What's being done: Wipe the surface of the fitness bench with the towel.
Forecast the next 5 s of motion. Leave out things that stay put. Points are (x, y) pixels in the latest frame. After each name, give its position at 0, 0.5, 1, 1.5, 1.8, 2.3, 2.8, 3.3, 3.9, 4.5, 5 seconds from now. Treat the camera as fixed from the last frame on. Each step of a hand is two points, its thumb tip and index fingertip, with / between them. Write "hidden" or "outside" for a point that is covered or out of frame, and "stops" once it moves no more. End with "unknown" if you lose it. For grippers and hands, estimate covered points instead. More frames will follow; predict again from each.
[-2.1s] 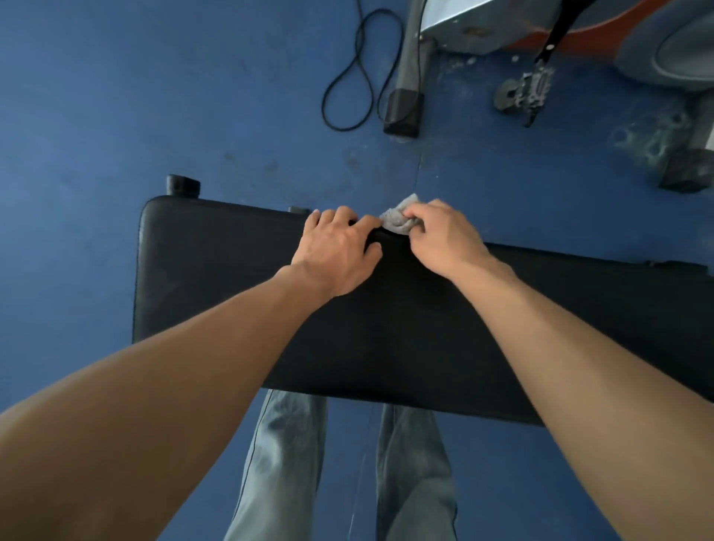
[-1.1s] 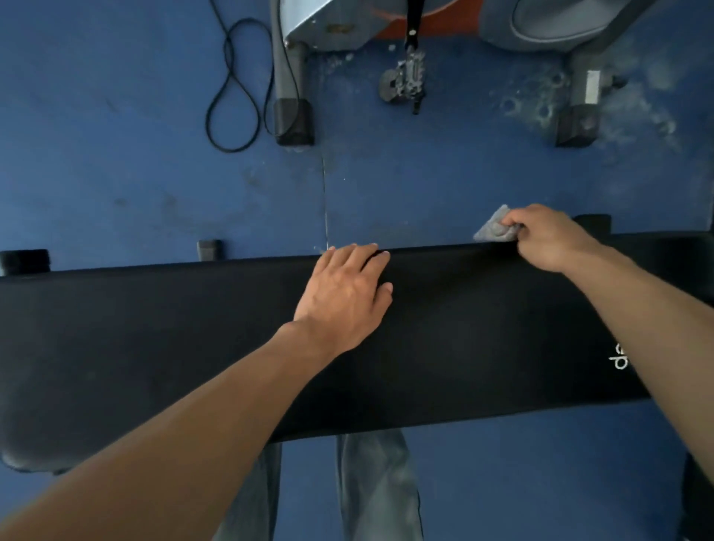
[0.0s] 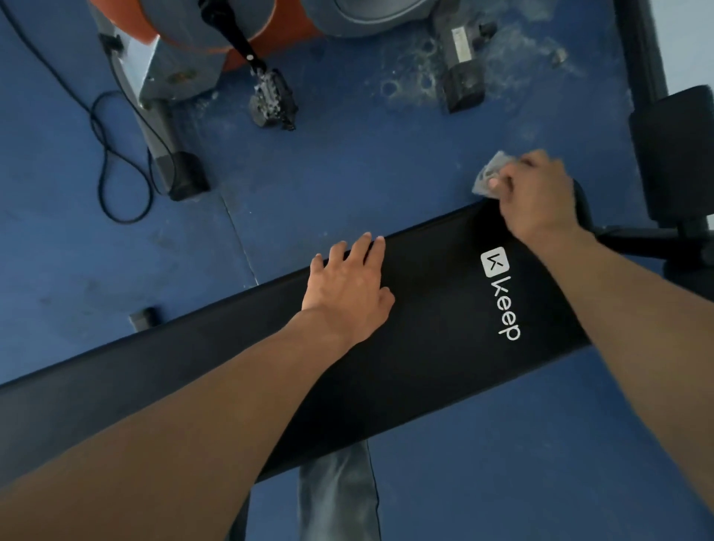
small grey towel: (493, 176) (540, 163) (542, 311) (593, 346) (632, 326) (611, 341) (512, 391) (505, 388) (413, 425) (329, 457) (278, 472)
left hand: (386, 287)/(378, 233) (438, 290)/(429, 226) (433, 303)/(431, 228) (425, 305)/(429, 230) (420, 303)/(429, 230) (424, 296)/(430, 228) (422, 286)/(425, 231) (303, 340)/(313, 288) (196, 368)/(200, 313) (97, 411)/(96, 356) (26, 447)/(13, 397)
right hand: (497, 181)/(504, 182) (541, 170)/(548, 176) (532, 328)/(538, 314) (577, 354)/(583, 346) (620, 323)/(620, 320) (601, 340)/(602, 337) (506, 390)/(531, 395) (501, 389)/(511, 392) (406, 425)/(415, 440) (325, 454)/(333, 474) (266, 473)/(272, 490)

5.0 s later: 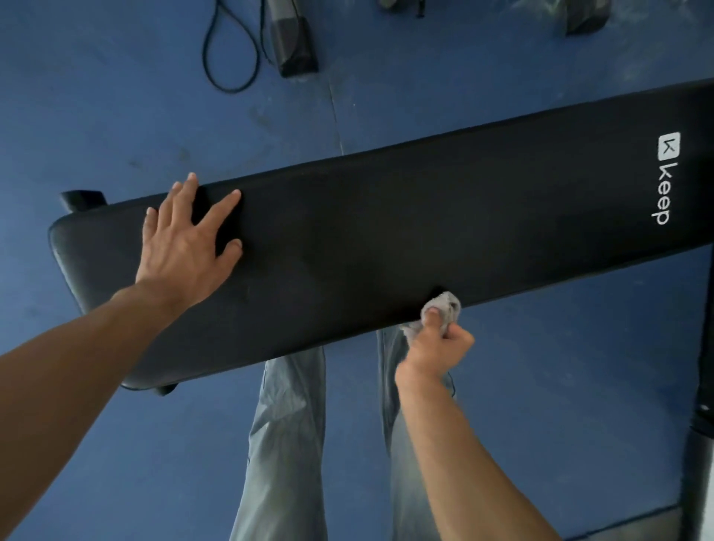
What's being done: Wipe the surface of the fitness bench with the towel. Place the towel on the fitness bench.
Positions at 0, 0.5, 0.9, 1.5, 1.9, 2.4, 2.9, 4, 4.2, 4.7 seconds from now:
small grey towel: (437, 312) (356, 331) (239, 366) (127, 381) (92, 373) (61, 322) (31, 287) outside hidden hidden
left hand: (236, 243)/(230, 192) (166, 297)/(143, 251) (140, 352)/(93, 318) (93, 391)/(70, 385) (95, 367)/(88, 364) (89, 326)/(63, 310) (42, 279)/(34, 264) outside unknown
right hand: (429, 310)/(425, 329) (354, 329)/(363, 344) (240, 361)/(248, 378) (109, 393)/(132, 399) (120, 387)/(107, 386) (137, 320)/(135, 307) (130, 234)/(142, 193) outside unknown

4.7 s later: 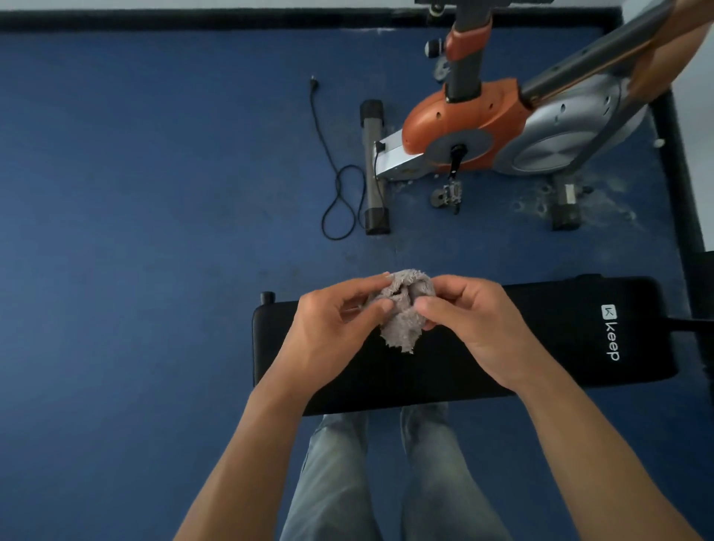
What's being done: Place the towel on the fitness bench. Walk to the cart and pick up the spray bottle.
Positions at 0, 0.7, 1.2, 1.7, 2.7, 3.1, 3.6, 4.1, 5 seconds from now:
small grey towel: (404, 307) (570, 297) outside outside outside stops
left hand: (384, 303)/(388, 280) (552, 240)/(550, 251) (657, 302)/(659, 294) (634, 319)/(644, 316) outside outside outside outside outside
right hand: (414, 303)/(402, 299) (650, 320)/(655, 326) outside outside/(710, 363) outside outside outside outside outside

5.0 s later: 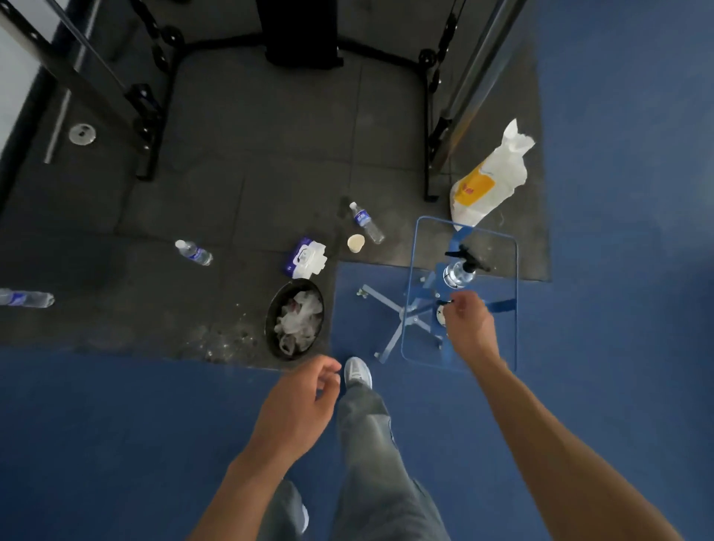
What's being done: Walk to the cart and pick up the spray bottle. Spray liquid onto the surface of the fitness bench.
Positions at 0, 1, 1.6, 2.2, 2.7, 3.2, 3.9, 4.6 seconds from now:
clear spray bottle with black trigger: (460, 271) (270, 387) outside outside outside outside outside outside
left hand: (335, 372)/(342, 366) (245, 462)/(185, 403) unknown
right hand: (454, 308)/(451, 298) (223, 382)/(229, 396) unknown

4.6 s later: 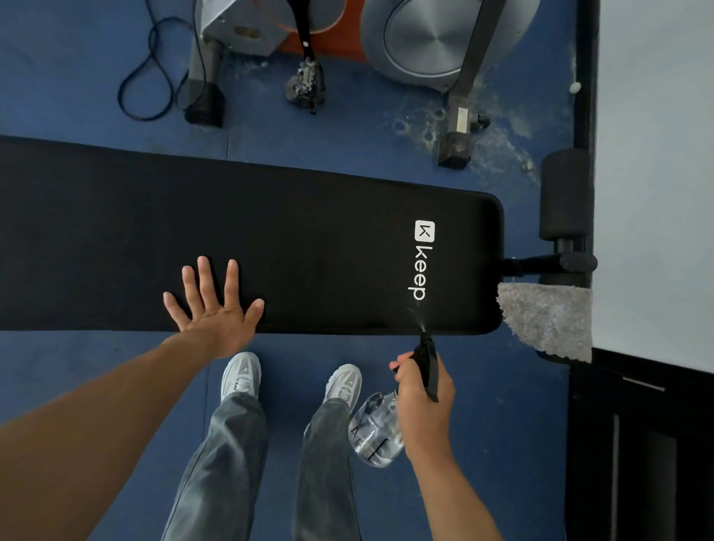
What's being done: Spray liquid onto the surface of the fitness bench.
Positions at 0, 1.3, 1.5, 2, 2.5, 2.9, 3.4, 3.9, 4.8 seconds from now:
clear spray bottle with black trigger: (387, 416) (292, 441) (280, 442) (243, 452) (165, 443) (147, 445) (136, 418) (50, 386) outside
left hand: (263, 302)/(233, 265) (139, 308)/(88, 274) (136, 308)/(87, 272) (124, 313)/(83, 274) (52, 322)/(5, 291) (14, 324)/outside (7, 326)/outside outside outside
right hand: (405, 363)/(399, 367) (311, 385)/(305, 402) (301, 384)/(285, 380) (262, 393)/(259, 408) (168, 380)/(160, 379) (151, 381)/(155, 397) (145, 352)/(134, 366) (47, 332)/(20, 333) outside

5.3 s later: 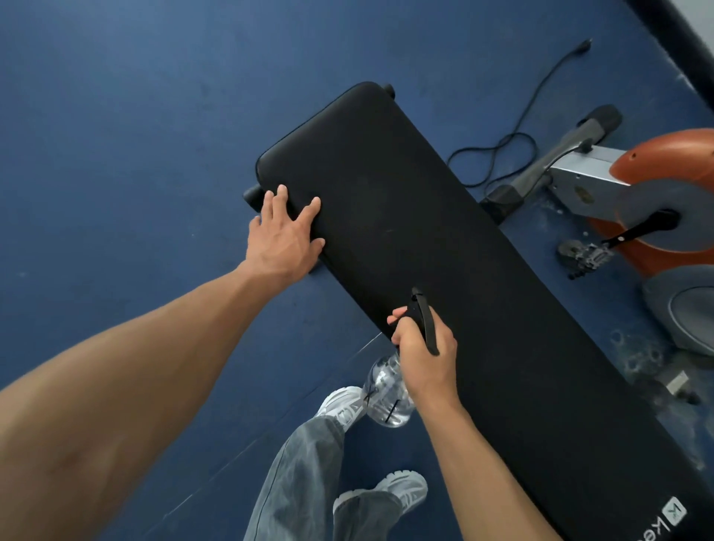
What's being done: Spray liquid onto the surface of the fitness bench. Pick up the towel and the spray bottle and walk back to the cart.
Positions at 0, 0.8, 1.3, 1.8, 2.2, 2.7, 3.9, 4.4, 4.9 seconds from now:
clear spray bottle with black trigger: (393, 378) (375, 318) (369, 310) (439, 451) outside outside outside hidden hidden
left hand: (321, 238)/(311, 196) (320, 235)/(312, 192) (320, 236)/(312, 195) (339, 255)/(322, 214) (528, 496)/(516, 464) outside outside unknown
right hand: (401, 325)/(389, 324) (382, 258)/(375, 264) (381, 246)/(376, 264) (461, 405)/(456, 395) outside outside outside unknown

